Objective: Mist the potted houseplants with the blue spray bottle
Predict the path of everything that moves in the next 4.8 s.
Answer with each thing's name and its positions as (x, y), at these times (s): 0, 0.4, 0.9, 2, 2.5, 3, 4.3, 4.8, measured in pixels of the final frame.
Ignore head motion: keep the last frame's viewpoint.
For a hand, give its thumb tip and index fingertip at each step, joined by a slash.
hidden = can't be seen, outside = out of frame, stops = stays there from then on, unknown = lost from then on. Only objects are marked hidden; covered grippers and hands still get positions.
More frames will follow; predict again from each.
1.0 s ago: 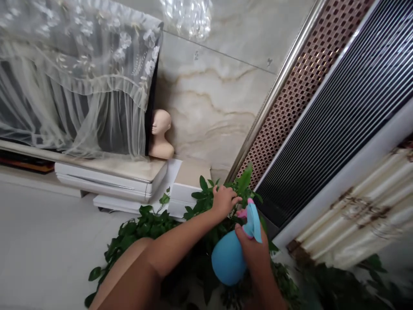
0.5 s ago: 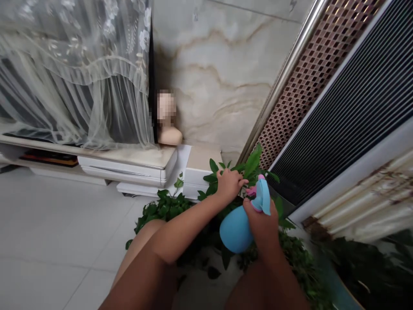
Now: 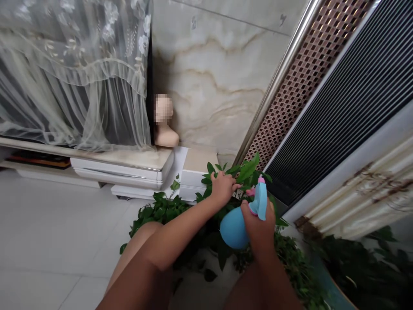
blue spray bottle: (240, 222) (240, 222) (235, 232) (238, 220) (243, 221) (237, 222) (218, 212) (235, 220)
left hand: (241, 184)/(235, 188) (241, 184)/(235, 189) (239, 180)/(234, 186) (233, 183)/(230, 188) (227, 179)/(227, 182) (220, 170)/(224, 180) (214, 169)/(212, 162) (229, 180)/(228, 177)
right hand: (245, 201)/(249, 191) (243, 202)/(245, 194) (234, 209)/(233, 202) (243, 200)/(246, 190) (248, 201)/(252, 190) (240, 203)/(243, 193) (222, 195)/(231, 180) (242, 199)/(251, 187)

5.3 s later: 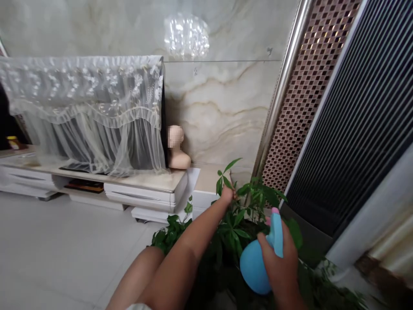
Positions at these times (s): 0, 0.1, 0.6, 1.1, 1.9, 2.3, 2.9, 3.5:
blue spray bottle: (259, 259) (256, 262) (263, 280) (265, 285) (289, 299) (263, 274) (262, 246) (252, 260)
left hand: (232, 178)/(236, 185) (231, 180)/(232, 189) (229, 189)/(230, 200) (240, 191)/(230, 184) (236, 173)/(237, 172) (237, 175)/(237, 176) (240, 179)/(239, 177) (242, 179)/(242, 175)
right hand: (262, 230)/(271, 213) (259, 231)/(269, 214) (260, 247)/(265, 225) (263, 249)/(267, 227) (284, 257)/(286, 235) (261, 237)/(259, 217) (263, 219)/(261, 207) (249, 221)/(248, 209)

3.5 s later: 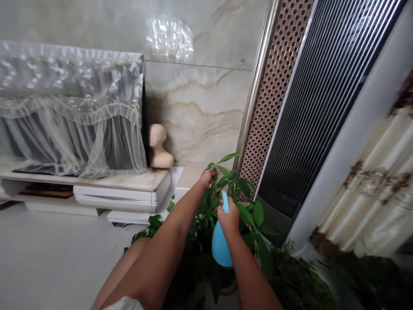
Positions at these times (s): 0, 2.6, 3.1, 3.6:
blue spray bottle: (222, 238) (215, 290) outside (231, 281)
left hand: (218, 172)/(218, 168) (213, 248)/(225, 272) (205, 298)/outside (208, 263)/(233, 279)
right hand: (221, 206)/(221, 196) (221, 256)/(230, 233) unknown

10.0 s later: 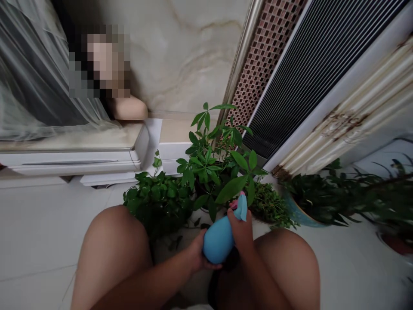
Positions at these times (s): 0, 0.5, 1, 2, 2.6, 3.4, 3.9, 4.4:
blue spray bottle: (222, 235) (222, 232) (222, 222) hidden (234, 226) (243, 232) (237, 232) (233, 231)
left hand: (207, 227)/(220, 242) (205, 224)/(216, 233) (208, 223)/(218, 224) unknown

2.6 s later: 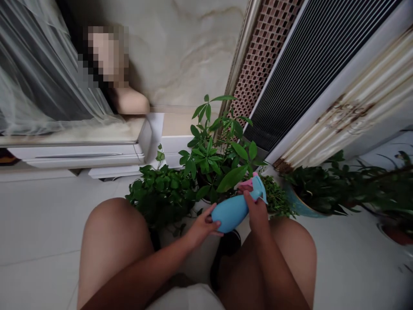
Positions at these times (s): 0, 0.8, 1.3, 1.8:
blue spray bottle: (234, 211) (242, 215) (237, 216) (233, 215)
left hand: (223, 222)/(214, 205) (224, 232)/(219, 208) (220, 230)/(217, 209) (219, 224)/(216, 208)
right hand: (243, 191)/(242, 187) (251, 202)/(245, 186) (242, 200)/(240, 194) (234, 201)/(234, 186)

